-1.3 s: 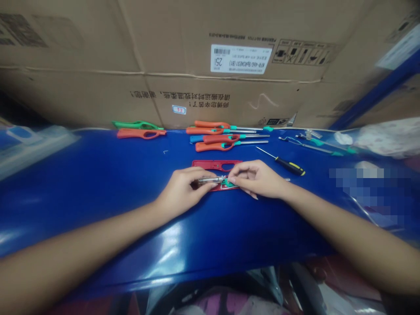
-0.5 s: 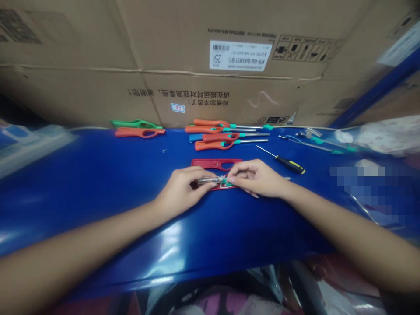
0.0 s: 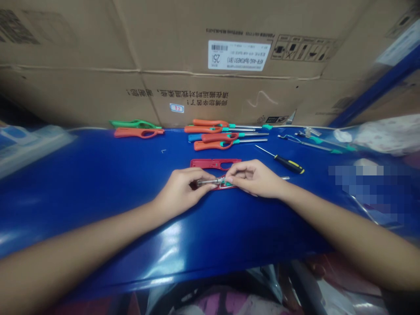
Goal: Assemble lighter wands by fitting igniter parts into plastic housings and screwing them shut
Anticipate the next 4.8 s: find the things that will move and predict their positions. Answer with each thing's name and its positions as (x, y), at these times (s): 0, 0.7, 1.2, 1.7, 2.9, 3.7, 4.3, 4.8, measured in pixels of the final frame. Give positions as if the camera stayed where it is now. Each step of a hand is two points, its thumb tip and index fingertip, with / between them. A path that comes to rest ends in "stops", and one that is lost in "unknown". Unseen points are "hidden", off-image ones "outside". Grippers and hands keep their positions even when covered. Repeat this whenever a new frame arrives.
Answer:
right hand: (224, 180)/(227, 182) (225, 177)/(227, 179) (224, 178)/(226, 179) (222, 178)/(226, 180) (223, 179)/(226, 181) (230, 182)/(224, 171) (233, 188)/(225, 177) (235, 205)/(216, 180)

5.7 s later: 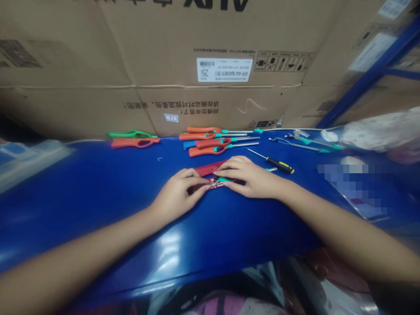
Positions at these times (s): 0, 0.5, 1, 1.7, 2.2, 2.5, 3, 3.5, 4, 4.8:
red housing cover half: (210, 169) (210, 169) (210, 169) (210, 169) (210, 169) (210, 169) (210, 169) (219, 164) (219, 165) (217, 182)
left hand: (208, 187)/(212, 184) (208, 187)/(211, 185) (208, 187)/(210, 186) (213, 200)/(225, 187) (212, 199)/(226, 187) (211, 199)/(227, 187) (211, 200)/(225, 188) (208, 197)/(223, 184) (208, 187)/(216, 171) (212, 193)/(214, 180)
right hand: (224, 186)/(213, 177) (225, 194)/(213, 184) (227, 192)/(212, 183) (230, 182)/(223, 178) (231, 183)/(229, 181) (233, 182)/(234, 185) (232, 182)/(233, 186) (237, 166)/(234, 167) (235, 163)/(235, 165) (226, 188)/(222, 176)

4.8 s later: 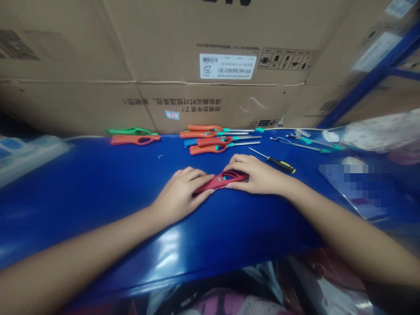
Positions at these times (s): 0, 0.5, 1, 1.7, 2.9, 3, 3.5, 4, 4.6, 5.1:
red lighter housing with metal wand: (220, 184) (220, 185) (220, 186) (220, 182) (219, 184) (218, 183) (217, 190) (215, 183) (213, 170) (213, 177)
red housing cover half: (219, 180) (219, 183) (219, 184) (219, 179) (217, 181) (217, 181) (215, 188) (214, 182) (211, 170) (211, 177)
left hand: (213, 191)/(215, 178) (212, 192)/(216, 180) (211, 193)/(217, 180) (211, 187)/(217, 179) (214, 193)/(216, 177) (213, 191)/(215, 178) (215, 197)/(221, 187) (216, 196)/(216, 184) (208, 178)/(208, 170) (211, 184)/(212, 178)
right hand: (228, 187)/(224, 175) (229, 189)/(223, 178) (229, 190)/(225, 178) (229, 184)/(224, 180) (228, 180)/(225, 182) (227, 189)/(221, 181) (228, 190)/(218, 187) (234, 178)/(232, 181) (252, 161)/(250, 158) (239, 176)/(235, 172)

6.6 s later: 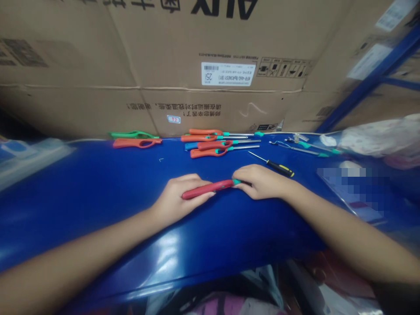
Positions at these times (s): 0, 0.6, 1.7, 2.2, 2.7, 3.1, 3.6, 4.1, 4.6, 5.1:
red lighter housing with metal wand: (211, 188) (221, 184) (222, 197) (227, 196) (232, 194) stops
red housing cover half: (210, 187) (219, 183) (221, 195) (226, 195) (231, 193) stops
black and yellow screwdriver: (277, 167) (274, 161) (195, 151) (211, 138) (242, 150) (245, 158) (248, 157) (246, 158) (247, 159) (248, 163)
left hand: (214, 194)/(216, 186) (207, 192)/(212, 179) (213, 207)/(217, 196) (216, 211)/(219, 197) (221, 211)/(221, 192) (218, 201)/(216, 186) (214, 193)/(216, 195) stops
right hand: (235, 185)/(239, 189) (264, 164)/(268, 160) (197, 155)/(195, 155) (210, 142)/(218, 128) (244, 133)/(249, 143) (245, 136)/(252, 146) (247, 134)/(254, 145) (246, 137)/(253, 146) (247, 137)/(254, 145) (249, 142)/(257, 149)

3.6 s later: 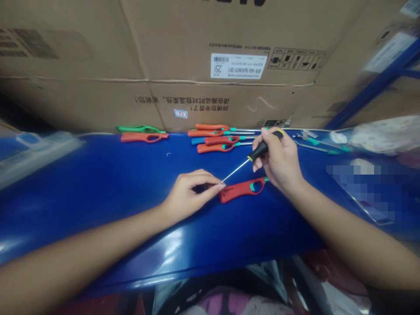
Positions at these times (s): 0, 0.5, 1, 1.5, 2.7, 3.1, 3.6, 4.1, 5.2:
black and yellow screwdriver: (260, 151) (259, 151) (259, 152) (262, 156) (258, 154) (262, 157) (256, 161) (254, 164) (256, 171)
left hand: (224, 187)/(225, 189) (225, 189)/(226, 191) (224, 189)/(226, 191) (224, 189)/(225, 191) (224, 191)/(225, 193) (230, 206)/(231, 182) (228, 206)/(231, 189) (228, 206)/(231, 189) (230, 202)/(231, 189)
right hand: (260, 128)/(265, 139) (259, 130)/(264, 140) (259, 130)/(265, 140) (263, 134)/(270, 143) (249, 162)/(263, 133) (251, 168)/(270, 137) (243, 175)/(260, 143) (241, 179)/(261, 147) (240, 187)/(268, 156)

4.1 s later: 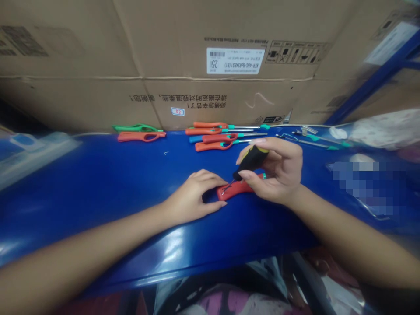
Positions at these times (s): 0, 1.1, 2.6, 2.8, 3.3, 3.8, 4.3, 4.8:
black and yellow screwdriver: (250, 161) (251, 169) (239, 160) (244, 163) (238, 161) (232, 164) (238, 157) (235, 164)
right hand: (238, 177)/(257, 144) (236, 184)/(263, 153) (235, 172)/(232, 139) (236, 169)/(233, 138) (245, 159)/(227, 140) (218, 172)/(208, 159) (235, 160)/(218, 140) (236, 157)/(218, 148)

